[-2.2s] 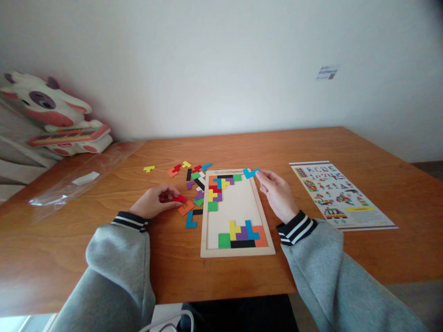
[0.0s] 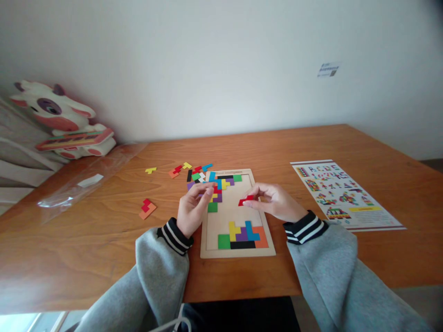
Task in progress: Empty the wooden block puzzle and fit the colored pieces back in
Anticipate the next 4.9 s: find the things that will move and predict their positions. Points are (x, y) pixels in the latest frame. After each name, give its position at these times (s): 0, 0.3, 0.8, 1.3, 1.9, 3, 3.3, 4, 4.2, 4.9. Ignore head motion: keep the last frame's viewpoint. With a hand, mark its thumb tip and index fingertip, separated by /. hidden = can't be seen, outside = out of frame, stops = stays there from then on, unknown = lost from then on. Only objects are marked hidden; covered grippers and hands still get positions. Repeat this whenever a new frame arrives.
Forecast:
blue zigzag puzzle piece: (212, 178) (191, 171) (203, 174) (203, 174) (239, 211) (248, 190) (247, 191) (254, 190) (253, 193) (237, 192)
red zigzag puzzle piece: (247, 200) (251, 197) (252, 213) (254, 221) stops
yellow T-shaped puzzle piece: (187, 166) (187, 166) (187, 166) (187, 166) (187, 166) (187, 166) (185, 172) (197, 176) (223, 196) (236, 208)
left hand: (212, 190)/(215, 186) (194, 181)/(194, 176) (208, 189)/(205, 179) (208, 189)/(206, 179) (228, 222)/(242, 222) (188, 176)/(189, 170) (189, 176)/(188, 170) (204, 182)/(200, 170) (229, 206)/(228, 190) (241, 222)/(240, 202)
right hand: (244, 204)/(246, 202) (252, 197)/(248, 191) (247, 213)/(248, 211) (248, 216)/(252, 217) (242, 210)/(241, 209) (254, 187)/(257, 193) (253, 187)/(257, 194) (260, 185)/(270, 192) (258, 185)/(265, 194) (243, 204)/(245, 212)

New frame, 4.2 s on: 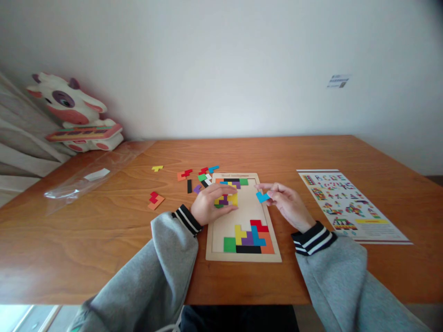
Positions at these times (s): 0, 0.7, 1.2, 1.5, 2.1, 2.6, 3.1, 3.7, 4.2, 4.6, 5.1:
blue zigzag puzzle piece: (263, 197) (249, 196) (242, 191) (217, 185) (187, 178) stops
yellow T-shaped puzzle piece: (233, 198) (246, 211) (259, 205) (261, 214) (265, 212) (267, 217) stops
left hand: (237, 209)/(236, 193) (249, 226)/(249, 205) (236, 203)/(242, 203) (211, 184)/(213, 179) (199, 186)/(196, 184) (233, 229)/(234, 225) (239, 244)/(246, 244) (238, 251)/(246, 231) (242, 254)/(246, 223) (240, 229)/(240, 214) (206, 194)/(208, 186)
right hand: (266, 190)/(273, 200) (252, 207)/(252, 216) (261, 206)/(256, 192) (260, 212)/(257, 208) (259, 214)/(258, 209) (259, 207)/(260, 207) (258, 209)/(261, 213) (259, 204)/(262, 211) (260, 204)/(262, 211) (260, 202)/(259, 204) (264, 199)/(261, 196)

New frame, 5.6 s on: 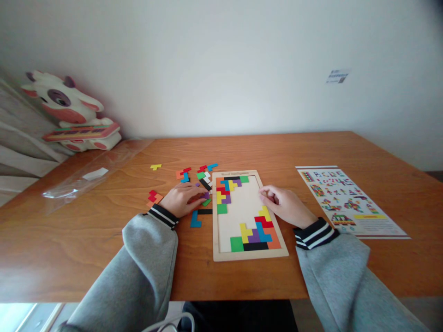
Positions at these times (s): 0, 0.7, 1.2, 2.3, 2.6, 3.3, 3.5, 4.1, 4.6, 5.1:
purple L-shaped puzzle piece: (206, 196) (221, 195) (242, 217) (253, 208) (255, 211) stops
green square puzzle piece: (206, 203) (206, 203) (206, 203) (206, 203) (206, 203) (206, 203) (206, 203) (204, 196) (223, 206) (244, 213)
left hand: (205, 199)/(207, 193) (218, 198)/(220, 193) (243, 223)/(243, 219) (240, 233)/(236, 233) (240, 233)/(236, 234) (239, 234)/(231, 234) (212, 204)/(211, 199) (204, 198)/(205, 192) (221, 209)/(221, 203) (233, 224)/(241, 218)
right hand: (262, 197)/(260, 195) (262, 194)/(259, 193) (247, 220)/(246, 215) (254, 204)/(251, 205) (255, 205)/(255, 207) (250, 206)/(257, 206) (253, 197)/(260, 205) (258, 191)/(260, 201) (249, 208)/(247, 205) (244, 212)/(243, 208)

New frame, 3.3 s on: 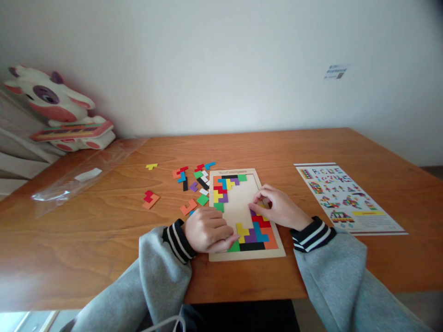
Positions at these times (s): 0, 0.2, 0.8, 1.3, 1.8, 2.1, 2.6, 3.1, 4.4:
green square puzzle piece: (203, 200) (203, 200) (201, 196) (221, 206) (242, 212) (258, 193) (257, 197) (261, 199) (261, 200)
left hand: (237, 235)/(229, 235) (210, 204)/(209, 199) (202, 198)/(202, 191) (219, 209)/(219, 203) (231, 225)/(240, 218) (229, 231)/(242, 225) (228, 232)/(243, 226) (228, 231)/(240, 228) (159, 174)/(145, 191)
right hand: (249, 205)/(256, 205) (252, 196)/(259, 203) (256, 190)/(259, 199) (248, 207)/(246, 204) (242, 212)/(242, 207) (258, 191)/(254, 189) (256, 196)/(253, 194) (257, 195)/(259, 198) (287, 180)/(301, 192)

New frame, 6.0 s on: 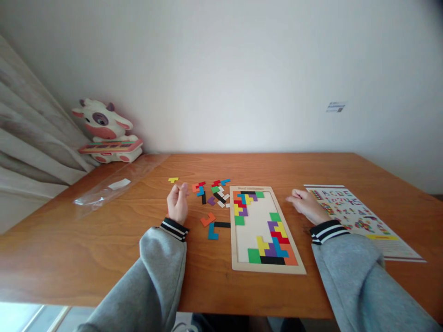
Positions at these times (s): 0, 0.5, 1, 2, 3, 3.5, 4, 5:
orange puzzle piece: (195, 188) hidden hidden hidden (197, 203) (200, 208) (204, 212) (206, 206)
red zigzag puzzle piece: (201, 184) (201, 184) (201, 184) (202, 185) (193, 199) (197, 204) (203, 206) (204, 206)
left hand: (186, 184)/(187, 195) (206, 197)/(200, 186) (195, 191)/(199, 184) (203, 192)/(206, 187) (200, 206)/(197, 193) (198, 211)/(198, 198) (204, 214)/(206, 202) (203, 209)/(208, 206)
right hand: (287, 197)/(299, 200) (285, 196)/(296, 204) (282, 195)/(293, 203) (282, 198)/(293, 206) stops

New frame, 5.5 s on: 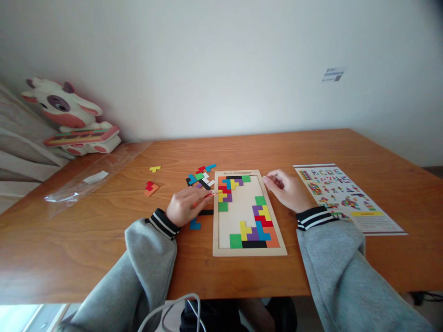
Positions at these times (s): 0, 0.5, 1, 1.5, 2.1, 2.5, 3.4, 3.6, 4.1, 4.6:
orange puzzle piece: (209, 195) (237, 196) (253, 179) (265, 176) (263, 178) (263, 177) (253, 188) (255, 190) stops
red zigzag puzzle piece: (209, 196) (229, 199) (228, 205) (231, 208) (232, 209) (232, 210) (225, 196) (222, 191) stops
left hand: (209, 198)/(213, 195) (226, 203)/(235, 198) (224, 206)/(234, 204) (227, 209)/(235, 207) (228, 210)/(236, 208) (228, 211)/(236, 209) (223, 201)/(228, 195) (221, 197)/(222, 188) (221, 193)/(223, 190) (221, 193)/(220, 189)
right hand: (264, 179)/(267, 181) (239, 192)/(240, 193) (257, 181)/(257, 177) (263, 179)/(264, 172) (266, 177)/(265, 175) (265, 178)/(266, 170) (257, 188)/(251, 184) (258, 188)/(250, 185) (255, 191)/(252, 183) (258, 191)/(256, 186)

